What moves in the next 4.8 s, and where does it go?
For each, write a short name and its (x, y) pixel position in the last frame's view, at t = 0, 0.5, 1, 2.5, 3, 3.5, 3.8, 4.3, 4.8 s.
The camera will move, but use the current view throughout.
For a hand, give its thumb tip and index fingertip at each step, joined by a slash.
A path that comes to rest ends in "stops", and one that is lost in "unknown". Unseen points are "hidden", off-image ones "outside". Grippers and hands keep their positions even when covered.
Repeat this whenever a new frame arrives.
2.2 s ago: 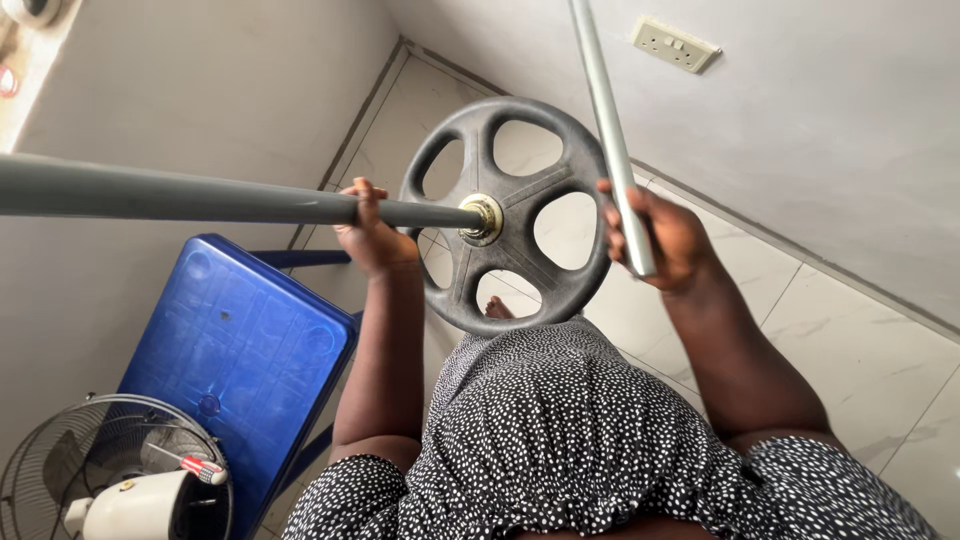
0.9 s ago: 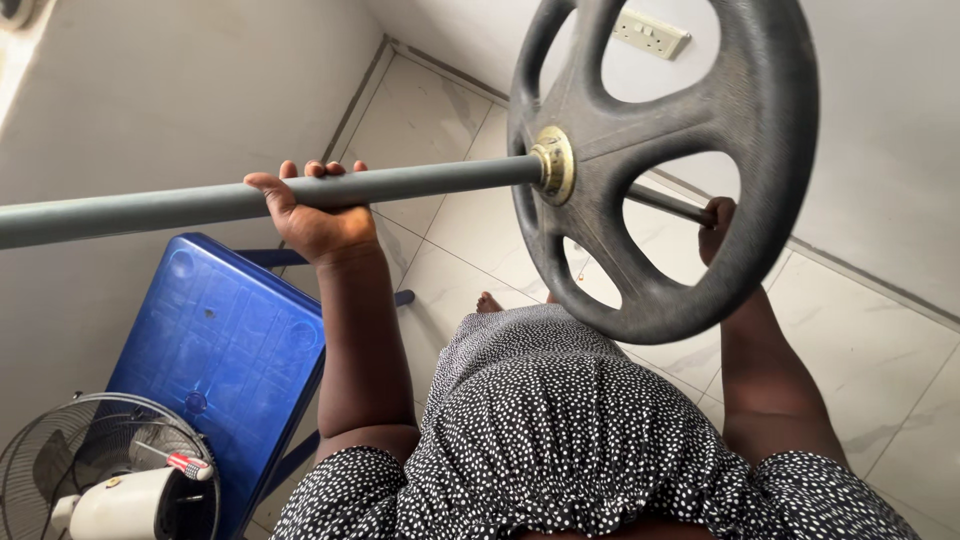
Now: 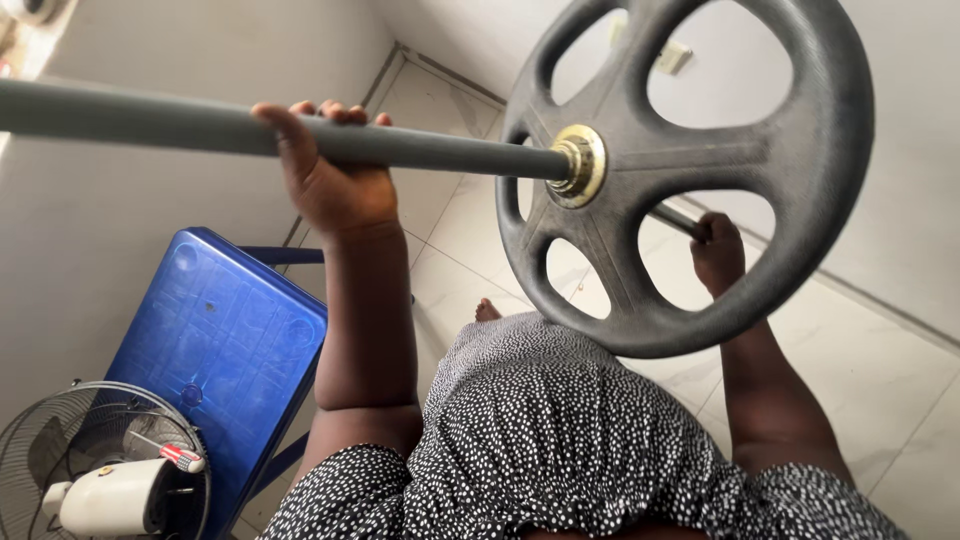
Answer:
grey fan stand pole with round spoked base: (570, 165) (551, 149) (532, 150) (556, 154) (562, 153) (588, 146) (590, 162) (553, 173) (552, 163)
silver metal inner tube: (670, 218) (654, 195) (605, 162) hidden hidden hidden hidden hidden hidden
left hand: (257, 120)/(303, 109) (539, 150)/(519, 129) (515, 131)/(543, 138) (545, 199)/(555, 196) (568, 219)/(575, 216) (564, 185)/(573, 175) (546, 199)/(554, 181) (542, 211)/(540, 192) (532, 210)/(526, 191)
right hand: (694, 236)/(702, 225) (689, 220)/(697, 205) (648, 167)/(636, 162) (580, 180)/(584, 146) (518, 338)/(509, 249) (548, 300)/(537, 210) (558, 340)/(544, 243) (549, 369)/(501, 296) (557, 359)/(507, 288)

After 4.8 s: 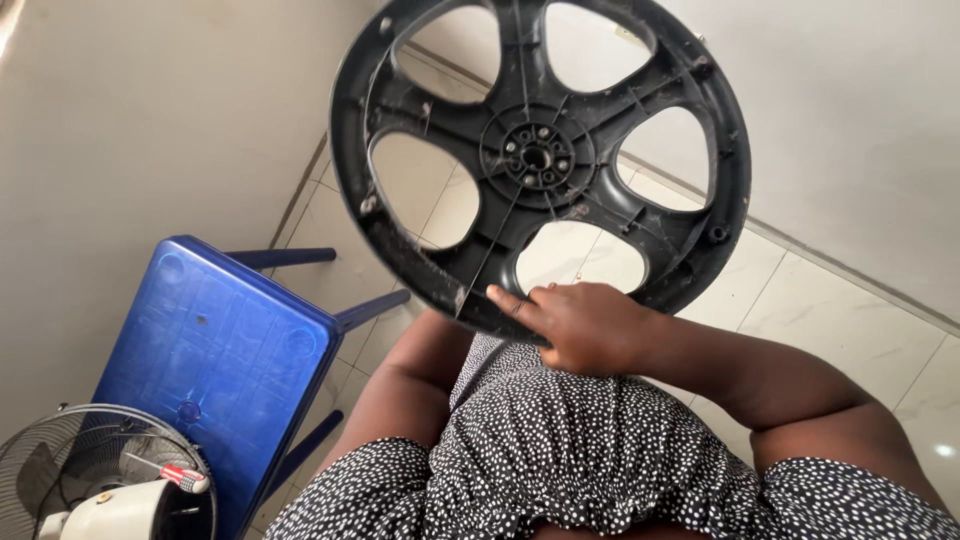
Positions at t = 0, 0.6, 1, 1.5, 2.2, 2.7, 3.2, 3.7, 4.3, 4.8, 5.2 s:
grey fan stand pole with round spoked base: (535, 156) (515, 131) (563, 170) (603, 175) (570, 207) (597, 226) (582, 219) (586, 204) (653, 222) (669, 236) (665, 242)
left hand: (515, 204)/(509, 185) (513, 203)/(503, 181) (539, 197)/(514, 167) (411, 161)/(412, 171) (488, 173)/(475, 178) (522, 200)/(537, 183) (591, 229)/(585, 212) (606, 243)/(599, 200) (534, 281)/(511, 248) (553, 259)/(539, 239) (552, 260)/(532, 254)
right hand: (547, 359)/(494, 289) (552, 345)/(500, 280) (611, 264)/(625, 215) (722, 239)/(727, 225) (582, 208)/(618, 151) (486, 228)/(489, 176) (548, 243)/(556, 218) (561, 251)/(574, 236) (576, 243)/(578, 217) (577, 247)/(577, 225) (576, 253)/(575, 231)

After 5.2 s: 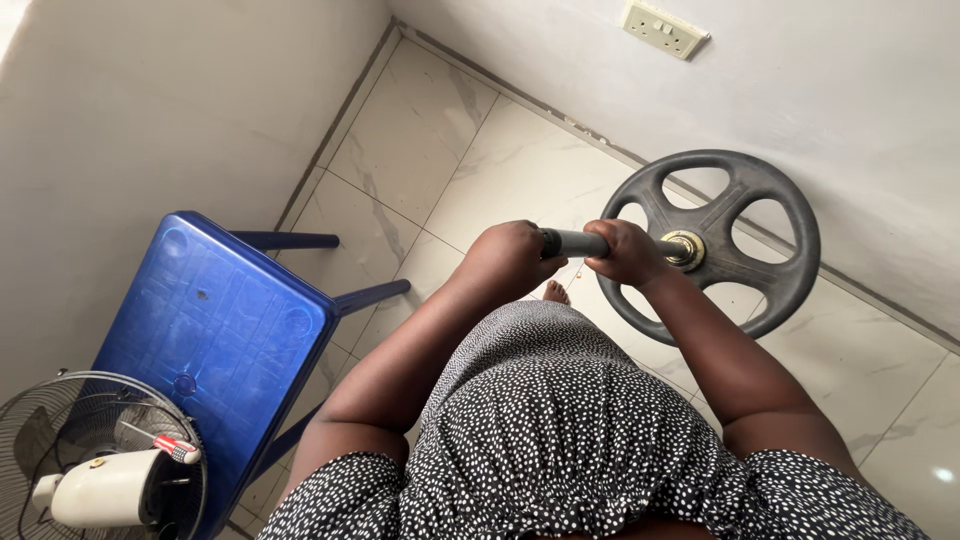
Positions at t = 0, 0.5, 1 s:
grey fan stand pole with round spoked base: (678, 251) (748, 273) (709, 258)
left hand: (563, 262)/(543, 254) (490, 218)/(475, 207) (503, 232)/(490, 214)
right hand: (586, 256)/(586, 234) (558, 241)/(550, 220) (556, 244)/(553, 232)

